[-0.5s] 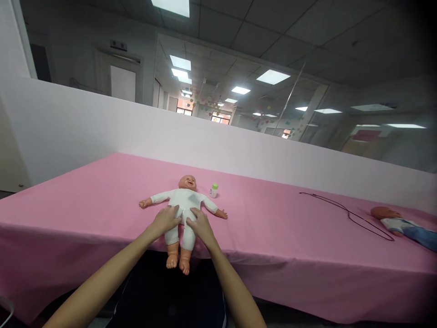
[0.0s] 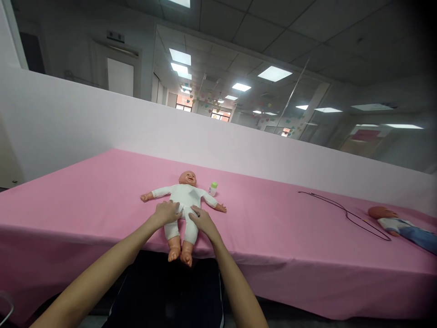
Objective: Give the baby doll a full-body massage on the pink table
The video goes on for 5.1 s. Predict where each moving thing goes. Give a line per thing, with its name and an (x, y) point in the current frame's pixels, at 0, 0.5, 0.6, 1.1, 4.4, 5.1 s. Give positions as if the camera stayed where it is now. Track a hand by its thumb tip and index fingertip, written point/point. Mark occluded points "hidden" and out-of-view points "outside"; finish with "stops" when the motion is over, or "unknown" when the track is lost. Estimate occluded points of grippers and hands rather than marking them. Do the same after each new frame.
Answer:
right hand: (191, 214)/(189, 206) (208, 201)/(207, 203) (215, 193)/(213, 193) (218, 186)/(217, 182) (197, 173)/(191, 174) (197, 175)/(193, 177)

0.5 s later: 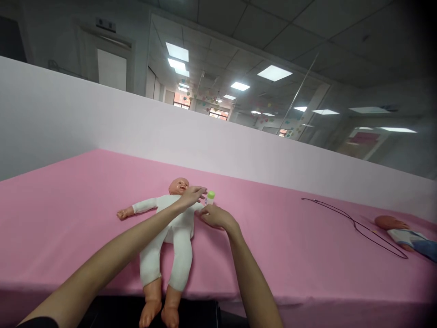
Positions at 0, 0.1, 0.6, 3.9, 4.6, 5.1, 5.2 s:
left hand: (207, 187)/(209, 191) (208, 185)/(210, 188) (199, 183)/(206, 189) (179, 177)/(178, 181) (178, 178)/(177, 186) (179, 178)/(177, 184) (182, 180)/(177, 183)
right hand: (202, 216)/(201, 219) (211, 205)/(208, 205) (214, 195)/(213, 189) (190, 179)/(183, 181) (189, 181)/(186, 183) stops

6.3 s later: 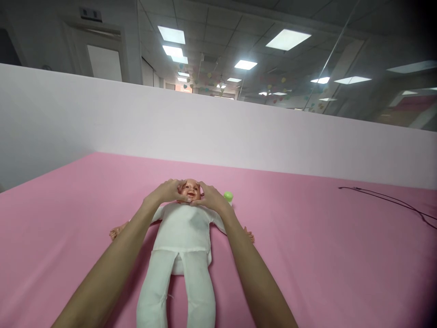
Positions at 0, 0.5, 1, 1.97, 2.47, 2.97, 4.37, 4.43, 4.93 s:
left hand: (189, 200)/(183, 195) (185, 184)/(178, 194) (187, 186)/(188, 188) (136, 232)/(130, 225) (145, 198)/(133, 184) (164, 207)/(164, 199) (158, 205)/(160, 200) (156, 203)/(155, 200) (164, 216)/(179, 212)
right hand: (191, 204)/(194, 188) (200, 187)/(195, 191) (195, 188)/(192, 185) (232, 214)/(240, 221) (234, 206)/(238, 218) (211, 219)/(210, 207) (212, 214)/(210, 207) (213, 211)/(214, 209) (212, 227)/(196, 217)

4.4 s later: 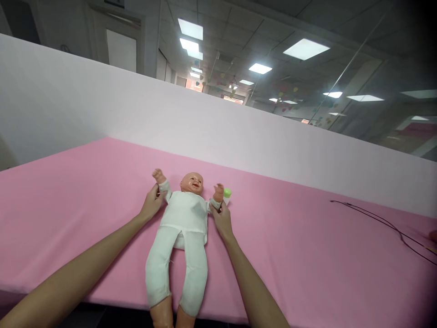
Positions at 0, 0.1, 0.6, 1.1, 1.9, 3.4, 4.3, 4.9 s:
left hand: (166, 191)/(167, 188) (164, 189)/(163, 187) (171, 201)/(184, 199) unknown
right hand: (212, 205)/(211, 200) (213, 203)/(213, 201) (211, 216)/(198, 206) (213, 202)/(213, 202) (212, 203)/(211, 202) (208, 206)/(207, 202) (208, 206)/(208, 204) (240, 198)/(242, 199)

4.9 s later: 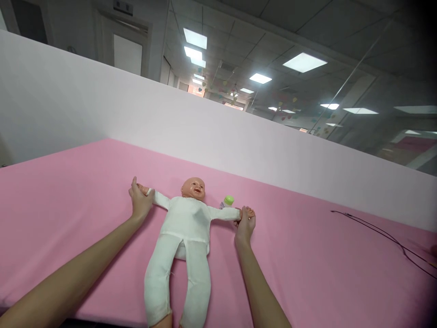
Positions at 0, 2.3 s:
left hand: (153, 189)/(135, 177) (196, 194)/(210, 202)
right hand: (243, 206)/(244, 207) (186, 241)/(196, 205)

